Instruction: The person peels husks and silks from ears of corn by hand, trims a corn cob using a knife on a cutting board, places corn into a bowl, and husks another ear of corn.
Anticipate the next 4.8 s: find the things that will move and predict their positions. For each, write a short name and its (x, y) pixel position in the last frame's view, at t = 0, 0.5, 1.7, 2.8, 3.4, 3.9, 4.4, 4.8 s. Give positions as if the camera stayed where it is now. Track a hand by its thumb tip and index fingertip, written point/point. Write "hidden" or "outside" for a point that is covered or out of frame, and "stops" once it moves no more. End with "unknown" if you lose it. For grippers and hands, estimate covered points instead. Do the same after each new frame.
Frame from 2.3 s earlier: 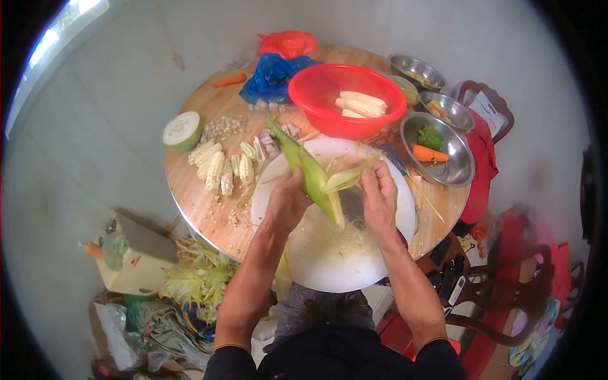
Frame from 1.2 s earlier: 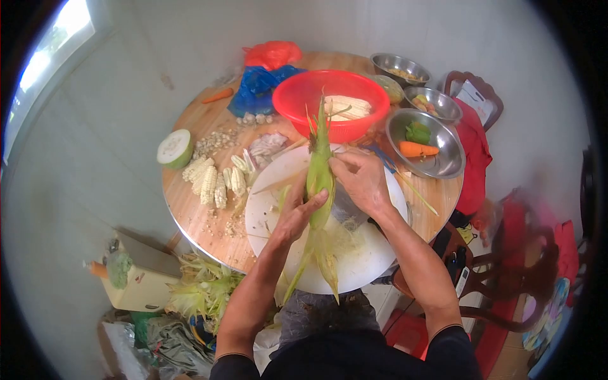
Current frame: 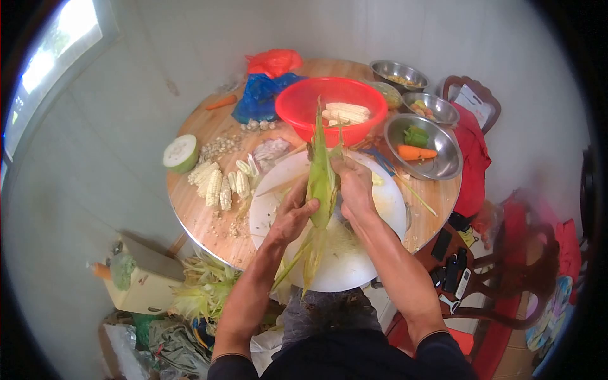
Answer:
ear of corn in green husk: (321, 180) (310, 173) (301, 188) (292, 172) (305, 180) (311, 182) (309, 184) (304, 184)
left hand: (321, 200)/(319, 170) (312, 183)/(302, 163) (295, 160)/(306, 160) (265, 146)/(285, 144) (310, 180)/(306, 162) (320, 192)/(310, 166) (317, 196)/(308, 165) (306, 194)/(303, 165)
right hand: (334, 155)/(323, 159) (325, 160)/(322, 158) (318, 160)/(311, 163) (340, 212)/(330, 209) (309, 205)/(323, 186) (323, 172)/(323, 162) (331, 170)/(325, 175) (322, 161)/(314, 162)

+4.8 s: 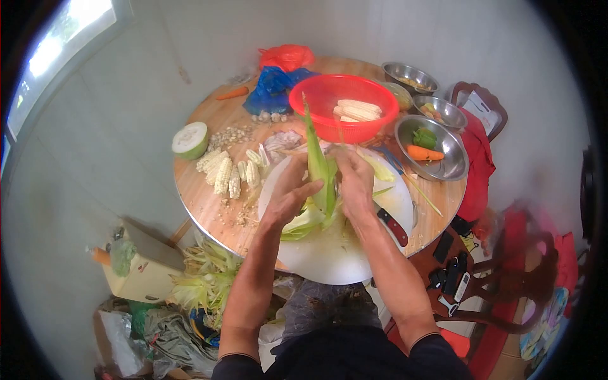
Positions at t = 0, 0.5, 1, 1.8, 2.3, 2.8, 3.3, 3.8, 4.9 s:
ear of corn in green husk: (320, 174) (288, 178) (280, 170) (323, 156) (326, 159) (323, 158) (274, 171) (285, 173) (311, 169)
left hand: (322, 183)/(320, 155) (275, 144)/(282, 151) (264, 136)/(273, 139) (334, 173)/(325, 145) (340, 174)/(333, 141) (333, 165)/(329, 145) (252, 142)/(262, 142) (269, 143)/(284, 139) (323, 178)/(314, 151)
right hand: (339, 153)/(330, 153) (337, 168)/(325, 175) (329, 220)/(322, 229) (334, 157)/(336, 154) (338, 154)/(342, 146) (349, 157)/(340, 160) (334, 213)/(329, 221) (313, 229)/(308, 230) (323, 162)/(323, 155)

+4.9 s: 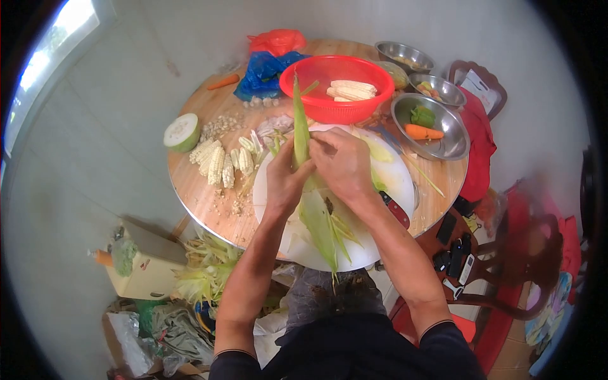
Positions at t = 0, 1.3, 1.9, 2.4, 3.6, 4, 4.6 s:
ear of corn in green husk: (302, 152) (315, 153) (314, 152) (322, 154) (308, 161) stops
left hand: (316, 161)/(305, 133) (332, 170)/(315, 139) (326, 171)/(314, 140) (330, 173)/(322, 143) (311, 162)/(302, 132) (323, 166)/(313, 133) (312, 159)/(311, 134)
right hand: (315, 144)/(314, 137) (327, 134)/(328, 129) (337, 125)/(327, 126) (339, 126)/(338, 121) (308, 127)/(313, 114) (318, 128)/(326, 125) (330, 134)/(336, 134)

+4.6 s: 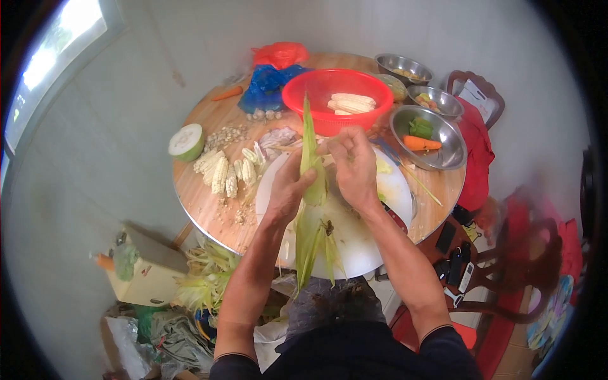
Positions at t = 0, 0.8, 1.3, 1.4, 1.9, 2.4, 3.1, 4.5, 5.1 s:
ear of corn in green husk: (313, 171) (255, 165) (276, 164) (279, 164) (288, 164) (291, 162) (261, 167) (140, 154) (181, 158)
left hand: (313, 169)/(312, 146) (236, 139)/(250, 145) (273, 153)/(277, 141) (277, 158)/(278, 144) (284, 155)/(285, 147) (284, 154)/(285, 147) (249, 148)/(255, 145) (112, 144)/(130, 141) (177, 165)/(176, 158)
right hand: (330, 146)/(335, 146) (325, 226)/(324, 228) (292, 164)/(294, 148) (290, 159)/(290, 148) (300, 153)/(301, 150) (300, 147)/(301, 151) (329, 158)/(320, 157) (315, 164)/(307, 182) (262, 199)/(265, 196)

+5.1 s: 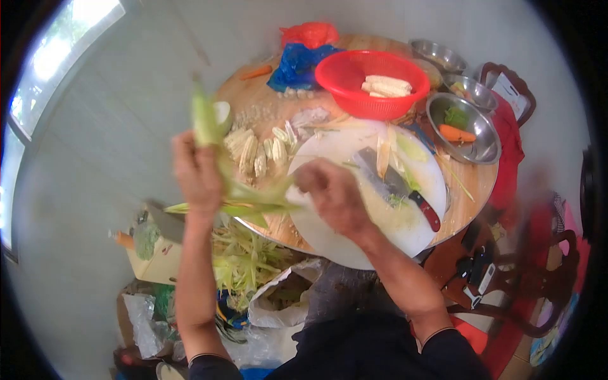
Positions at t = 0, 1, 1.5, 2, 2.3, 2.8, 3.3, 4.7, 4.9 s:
ear of corn in green husk: (208, 135) (360, 140) (334, 148) (320, 147) (331, 144) (345, 150) (350, 151) (359, 155) (360, 154)
torn corn husk leaf: hidden (421, 132) (402, 150) (363, 139) (349, 139) (355, 142) (380, 134) (374, 137) (384, 135)
left hand: (204, 142)/(203, 135) (357, 130)/(360, 127) (305, 120)/(318, 129) (301, 119)/(319, 118) (328, 124)/(338, 119) (347, 141)/(349, 131) (355, 142)/(347, 132) (357, 135)/(356, 143) (358, 137)/(357, 143)
right hand: (297, 181)/(299, 178) (409, 137)/(397, 136) (398, 158)/(393, 173) (350, 149)/(352, 148) (342, 147)/(348, 137) (356, 148)/(361, 141) (364, 133)/(362, 126) (367, 144)/(371, 134) (368, 139)/(374, 133)

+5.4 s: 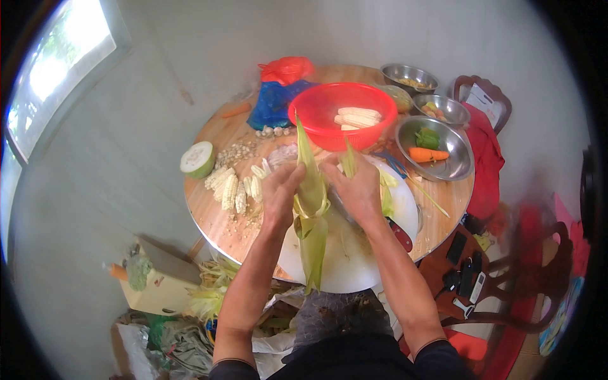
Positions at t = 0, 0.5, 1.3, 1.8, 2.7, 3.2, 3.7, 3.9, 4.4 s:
ear of corn in green husk: (310, 184) (313, 189) (322, 192) (312, 194) (271, 180) (292, 191) (307, 184) stops
torn corn husk leaf: (349, 162) (331, 167) (362, 168) (343, 197) (356, 195) (315, 176) (332, 173) (329, 203) (338, 172)
left hand: (302, 168)/(307, 168) (309, 174)/(313, 173) (326, 176)/(329, 173) (310, 167)/(318, 162) (247, 157)/(252, 153) (278, 167)/(290, 164) (313, 202)/(305, 182) stops
right hand: (324, 166)/(326, 164) (320, 169)/(329, 166) (329, 176)/(333, 176) (324, 190)/(327, 189) (346, 188)/(344, 191) (292, 186)/(297, 178) (314, 174)/(314, 177) (318, 176)/(313, 180) (315, 170)/(318, 171)

